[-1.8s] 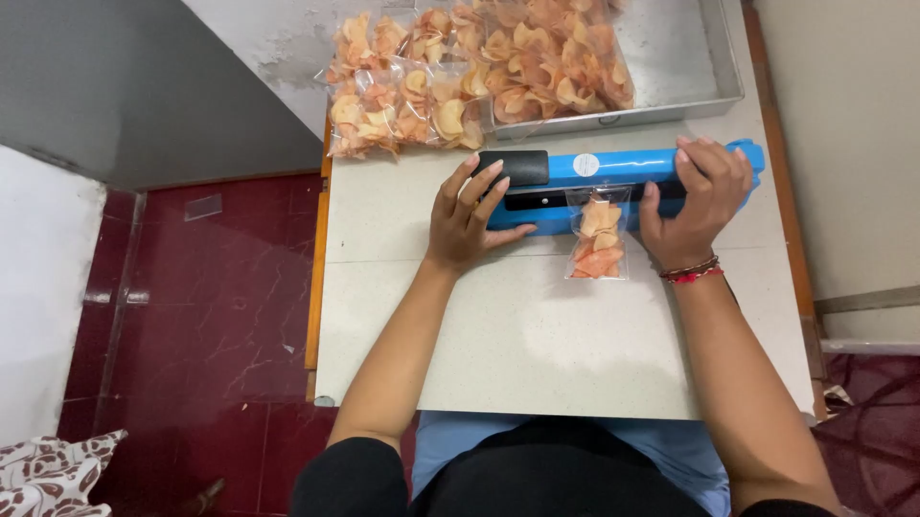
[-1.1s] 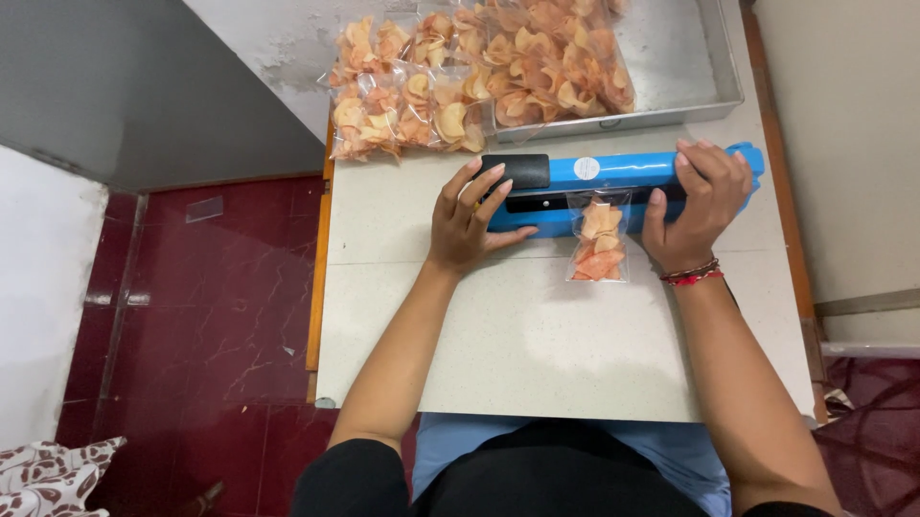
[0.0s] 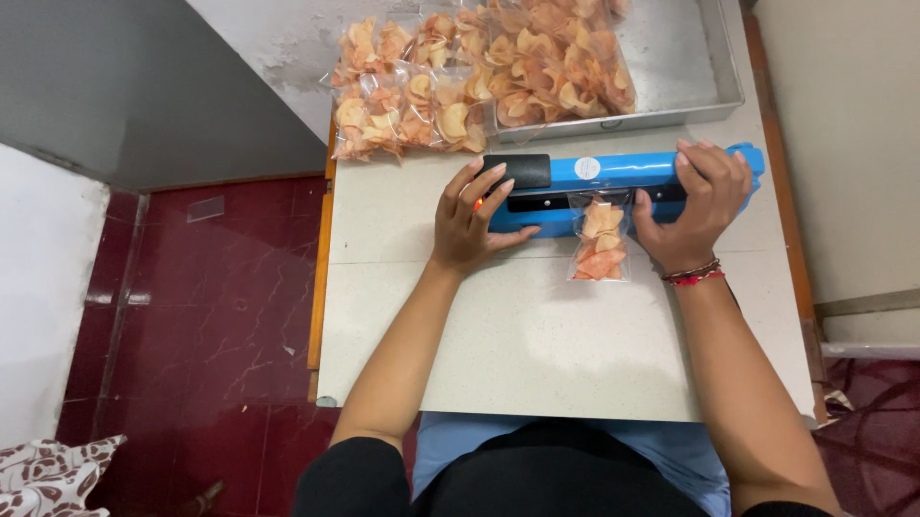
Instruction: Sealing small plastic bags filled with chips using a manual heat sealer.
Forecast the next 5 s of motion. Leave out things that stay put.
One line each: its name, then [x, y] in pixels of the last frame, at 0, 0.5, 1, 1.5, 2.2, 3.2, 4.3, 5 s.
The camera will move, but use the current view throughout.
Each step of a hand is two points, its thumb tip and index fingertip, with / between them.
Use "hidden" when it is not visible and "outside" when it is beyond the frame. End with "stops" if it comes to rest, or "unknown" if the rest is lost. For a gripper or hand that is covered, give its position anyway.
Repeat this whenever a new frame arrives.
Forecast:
small clear bag of chips: [599, 240] [599, 240] [599, 240] [599, 240] [599, 245] [579, 263] [574, 265] [607, 245]
left hand: [540, 220]/[509, 186] [540, 220]/[509, 186] [541, 221]/[509, 186] [540, 223]/[513, 182] [541, 218]/[519, 173] [529, 228]/[539, 207] [556, 236]/[537, 225] [551, 232]/[536, 200]
right hand: [644, 188]/[675, 162] [648, 187]/[675, 163] [651, 187]/[676, 164] [626, 244]/[652, 234] [596, 265]/[596, 246] [577, 298]/[577, 276] [569, 308]/[593, 203] [611, 258]/[608, 214]

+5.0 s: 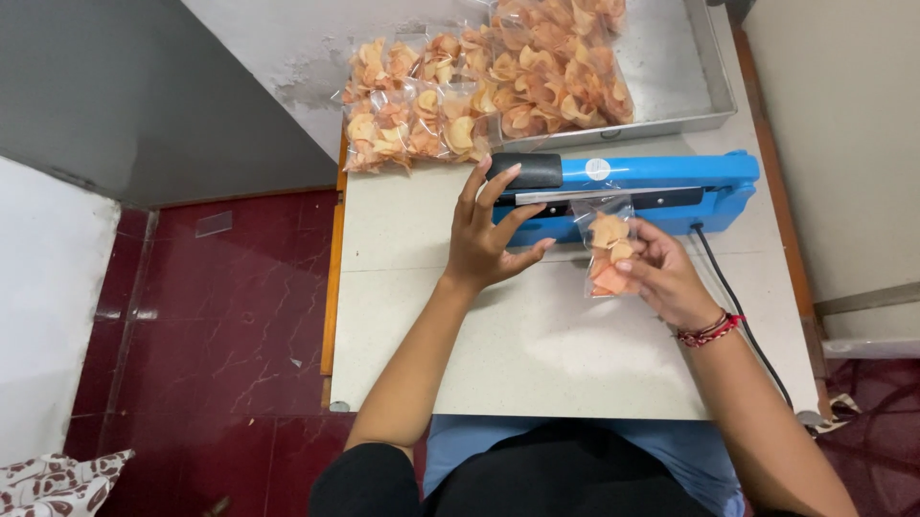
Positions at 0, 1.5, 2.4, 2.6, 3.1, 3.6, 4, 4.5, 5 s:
small clear bag of chips: [609, 250] [583, 271] [604, 257] [608, 247] stops
left hand: [555, 238]/[540, 208] [540, 222]/[547, 225] [563, 252]/[540, 205] [559, 248]/[530, 196] [555, 244]/[529, 187] [554, 242]/[534, 187] [550, 237]/[530, 187] [549, 228]/[526, 182] [550, 227]/[527, 185]
right hand: [613, 262]/[610, 220] [590, 299]/[592, 225] [607, 271]/[603, 224] [611, 258]/[607, 219] [608, 254]/[607, 215] [607, 251]/[605, 215] [609, 250]/[609, 216] [611, 249]/[615, 226] [612, 250]/[616, 225]

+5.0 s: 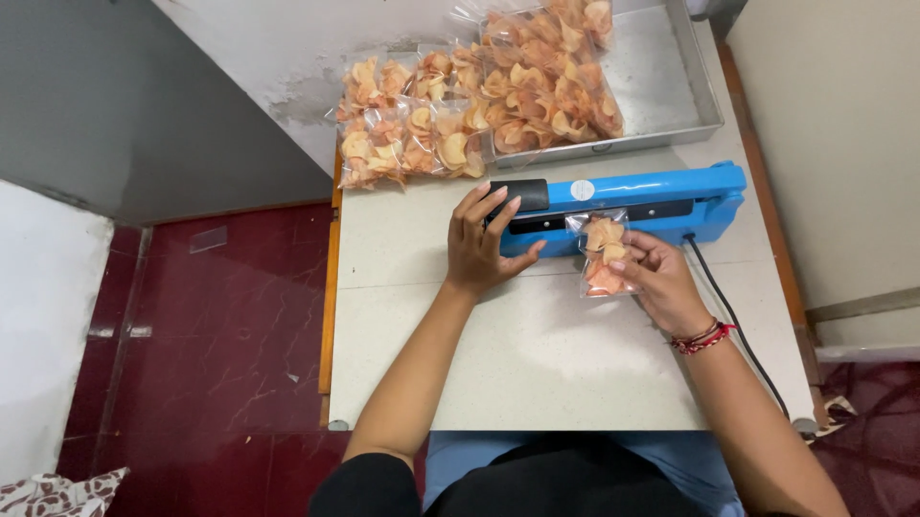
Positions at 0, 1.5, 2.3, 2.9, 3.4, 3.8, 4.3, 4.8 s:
left hand: [544, 241]/[520, 201] [544, 244]/[518, 204] [544, 244]/[519, 203] [545, 243]/[518, 203] [545, 242]/[518, 204] [546, 241]/[517, 204] [546, 241]/[519, 201] [556, 229]/[532, 178]

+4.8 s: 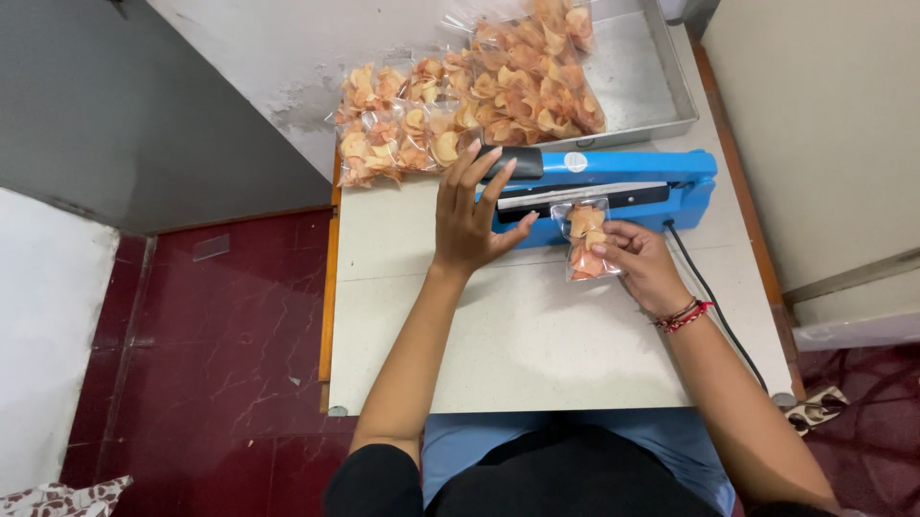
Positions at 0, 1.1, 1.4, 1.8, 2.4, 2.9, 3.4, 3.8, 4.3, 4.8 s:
small clear bag of chips: [586, 240] [571, 252] [568, 261] [577, 273] [577, 278] stops
left hand: [539, 211]/[515, 162] [549, 240]/[551, 220] [552, 240]/[555, 224] [569, 252]/[572, 237] [569, 255]/[571, 249] [569, 256]/[569, 252] [570, 257]/[570, 251] [572, 257]/[571, 252] [571, 258]/[569, 256] [570, 259]/[561, 259]
right hand: [588, 247]/[592, 226] [572, 277]/[572, 243] [570, 280]/[573, 233] [586, 255]/[584, 233] [586, 249]/[581, 244] [593, 251]/[604, 246] [586, 254]/[589, 249] [589, 255]/[598, 251] [592, 251]/[608, 249] [590, 256]/[608, 252]

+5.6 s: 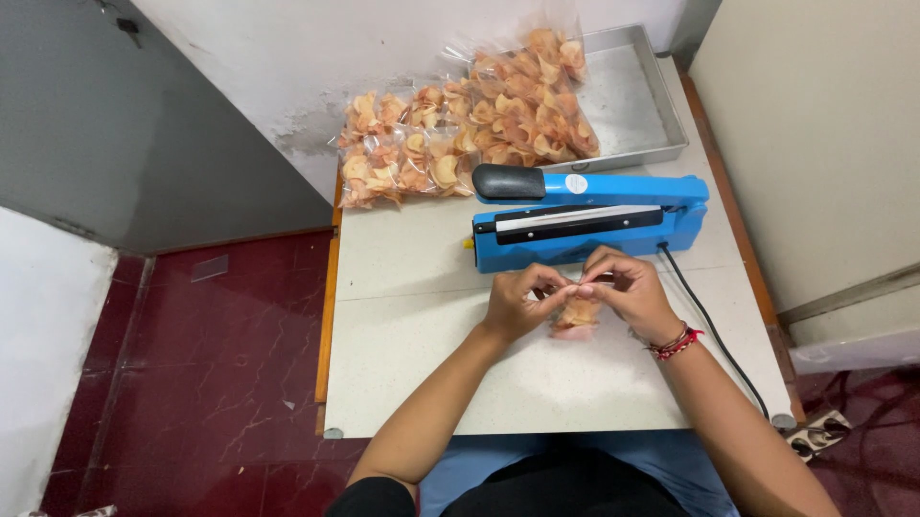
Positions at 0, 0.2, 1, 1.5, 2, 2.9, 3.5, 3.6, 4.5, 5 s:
small clear bag of chips: [576, 312] [577, 311] [576, 302] [577, 303] [576, 302] [573, 288] [383, 96] [391, 91] [396, 103] [393, 108]
left hand: [575, 284]/[564, 282] [575, 283]/[560, 281] [569, 278]/[553, 277] [568, 278]/[558, 277] [559, 272]/[556, 274] [573, 317]/[569, 273] [397, 119]/[365, 96] [402, 98]/[372, 84] [398, 100]/[387, 98] [409, 165]/[423, 191]
right hand: [575, 290]/[581, 283] [576, 288]/[585, 283] [593, 271]/[604, 269] [595, 269]/[605, 269] [596, 268]/[604, 270] [617, 255]/[618, 265] [615, 256]/[605, 277] [617, 256]/[608, 277] [598, 270]/[584, 260] [601, 60]/[600, 63]

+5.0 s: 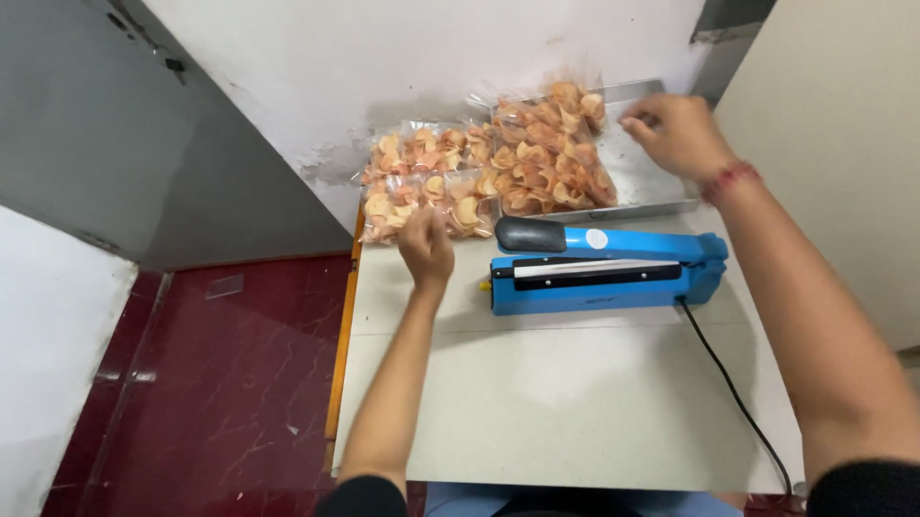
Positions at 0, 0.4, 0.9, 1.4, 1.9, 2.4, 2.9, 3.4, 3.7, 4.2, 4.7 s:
small clear bag of chips: [592, 111] [594, 109] [619, 122] [624, 227] [588, 306] [592, 312] [590, 327] [583, 329] stops
left hand: [434, 211]/[445, 234] [443, 266]/[462, 269] [438, 280]/[455, 269] [580, 339]/[559, 302] [590, 324]/[585, 305] [594, 330]/[584, 295] [592, 318]/[588, 299] [583, 307]/[577, 297] [579, 305]/[581, 298] [571, 307]/[579, 298] [584, 311]/[582, 304]
right hand: [624, 121]/[623, 122] [598, 127]/[594, 109] [647, 100]/[633, 88] [719, 236]/[674, 193] [626, 309]/[622, 291] [612, 296]/[606, 292] [607, 300]/[602, 295] [609, 295]/[603, 296] [611, 296]/[606, 297] [606, 300]/[603, 299] [600, 302]/[596, 302]

